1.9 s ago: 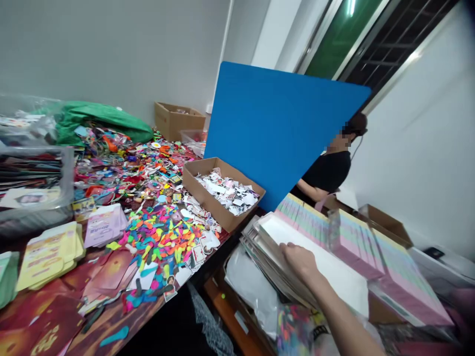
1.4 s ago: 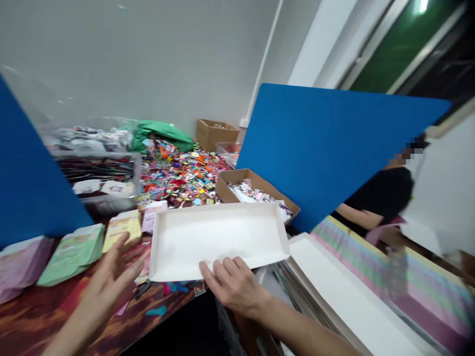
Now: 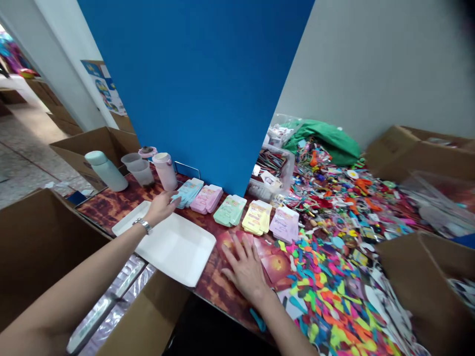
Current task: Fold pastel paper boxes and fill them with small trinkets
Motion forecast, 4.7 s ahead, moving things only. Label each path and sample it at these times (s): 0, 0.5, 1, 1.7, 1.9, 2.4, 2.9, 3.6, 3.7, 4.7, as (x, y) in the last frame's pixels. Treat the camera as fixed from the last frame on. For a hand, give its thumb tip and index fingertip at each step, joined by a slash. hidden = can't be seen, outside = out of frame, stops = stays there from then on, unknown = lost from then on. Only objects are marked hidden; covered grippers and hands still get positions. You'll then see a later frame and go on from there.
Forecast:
light blue paper box: (189, 191) (190, 190) (189, 186) (260, 243) (264, 245) (269, 256) (269, 259) (256, 261) (257, 264) (260, 269)
red and gold card: hidden hidden hidden hidden hidden hidden hidden (287, 271) (288, 272) (266, 267)
left hand: (180, 198)/(178, 193) (191, 190)/(187, 183) (194, 186)/(185, 179) (254, 253)/(257, 232) (264, 257)/(257, 221) (263, 267)/(268, 236) (258, 266)/(267, 232) (262, 281)/(258, 241) (262, 283)/(258, 243) (263, 283)/(258, 253)
right hand: (223, 269)/(223, 247) (245, 272)/(243, 251) (248, 267)/(246, 248) (265, 251)/(259, 250) (281, 256)/(280, 239) (280, 251)/(273, 247) (275, 278)/(276, 252) (287, 275)/(293, 256) (285, 276)/(292, 256) (352, 280)/(351, 266)

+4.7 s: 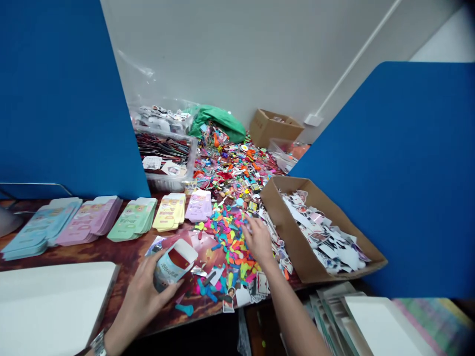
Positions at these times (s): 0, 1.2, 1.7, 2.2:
light blue paper box: (173, 265) (196, 250) (190, 249) (190, 247)
red and gold card: (179, 259) hidden hidden (194, 241)
left hand: (178, 276)/(168, 251) (191, 262)/(191, 234) (193, 258)/(187, 229) (190, 256)/(184, 227)
right hand: (242, 227)/(241, 218) (211, 243)/(210, 247) (204, 241)/(199, 235) (234, 190)/(233, 189)

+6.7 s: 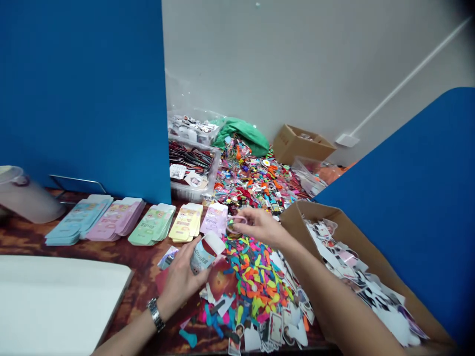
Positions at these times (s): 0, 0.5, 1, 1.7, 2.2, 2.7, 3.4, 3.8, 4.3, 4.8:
light blue paper box: (205, 254) (193, 271) (178, 296) (172, 322) (169, 328) (161, 338) (176, 305) (181, 299) (182, 298) (170, 308)
red and gold card: (209, 247) (198, 260) hidden hidden hidden hidden hidden hidden hidden hidden
left hand: (207, 263)/(201, 238) (198, 279)/(190, 246) (184, 303)/(173, 281) (182, 325)/(157, 314) (182, 337)/(152, 317) unknown
right hand: (234, 226)/(236, 227) (210, 261)/(204, 248) (198, 295)/(184, 289) (192, 322)/(178, 312) (186, 336)/(174, 323) (176, 354)/(167, 331) (198, 301)/(179, 294) (196, 295)/(183, 286) (198, 298)/(187, 275) (185, 321)/(180, 290)

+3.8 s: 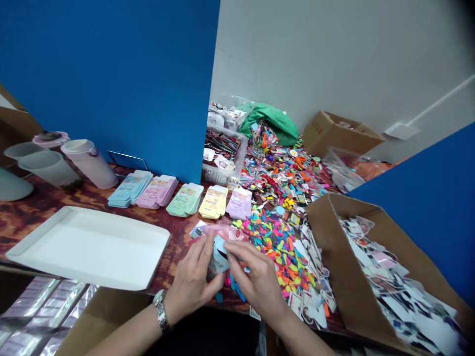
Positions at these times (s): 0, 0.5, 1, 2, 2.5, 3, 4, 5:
light blue paper box: (219, 257) (219, 257) (209, 263) (145, 246) (139, 261) stops
light blue paper box: (131, 187) (131, 187) (131, 187) (131, 187) (131, 187) (133, 178) (210, 237) (222, 238)
left hand: (218, 267)/(213, 233) (214, 268)/(211, 233) (209, 274)/(204, 239) (154, 253)/(141, 227) (140, 193)/(120, 180) (144, 183)/(119, 170) (206, 251)/(210, 223) (218, 262)/(200, 224)
right hand: (232, 256)/(222, 246) (233, 260)/(225, 239) (220, 276)/(220, 250) (207, 280)/(203, 258) (203, 279)/(198, 258) (207, 268)/(200, 250) (217, 250)/(208, 238) (234, 237)/(231, 223)

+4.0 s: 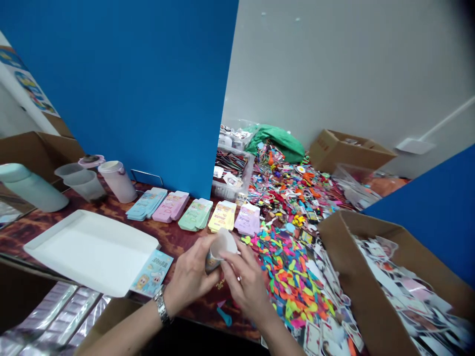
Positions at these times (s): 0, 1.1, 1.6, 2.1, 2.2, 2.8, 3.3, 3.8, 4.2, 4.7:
light blue paper box: (220, 249) (234, 251) (192, 240) (198, 243) (204, 246) (222, 260) (230, 263) (238, 265) (248, 263) (247, 259)
red and gold card: hidden hidden (214, 265) (226, 242) (245, 227) (220, 255) (226, 259) (235, 264) (249, 261) hidden
white sticker: hidden hidden hidden hidden hidden hidden (317, 258) (297, 263) (272, 253) hidden
left hand: (215, 264)/(219, 236) (227, 276)/(212, 236) (203, 253)/(191, 224) (205, 258)/(194, 232) (208, 261)/(199, 236) (222, 272)/(213, 244) (226, 275)/(220, 245) (231, 277)/(228, 248) (239, 274)/(241, 247) (235, 270)/(242, 247)
right hand: (226, 262)/(218, 250) (243, 251)/(240, 238) (211, 283)/(210, 246) (239, 240)/(237, 236) (258, 236)/(256, 229) (301, 256)/(297, 247) (317, 252)/(314, 256) (294, 256)/(296, 261) (274, 252)/(272, 257) (259, 261)/(252, 255)

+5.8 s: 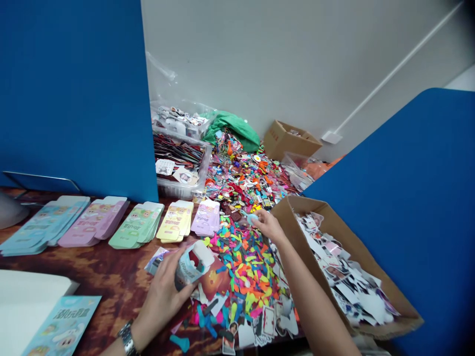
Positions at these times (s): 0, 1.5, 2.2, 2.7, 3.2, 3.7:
light blue paper box: (193, 265) (191, 264) (185, 283) (180, 290) (141, 313) (70, 338)
left hand: (190, 276)/(186, 248) (192, 278)/(185, 245) (190, 295)/(183, 258) (184, 298)/(171, 260) (139, 327)/(139, 278) (90, 299)/(71, 265)
right hand: (250, 219)/(252, 217) (234, 224)/(233, 220) (201, 276)/(189, 267) (193, 291)/(177, 286) (169, 311)/(156, 292) (166, 316)/(150, 300)

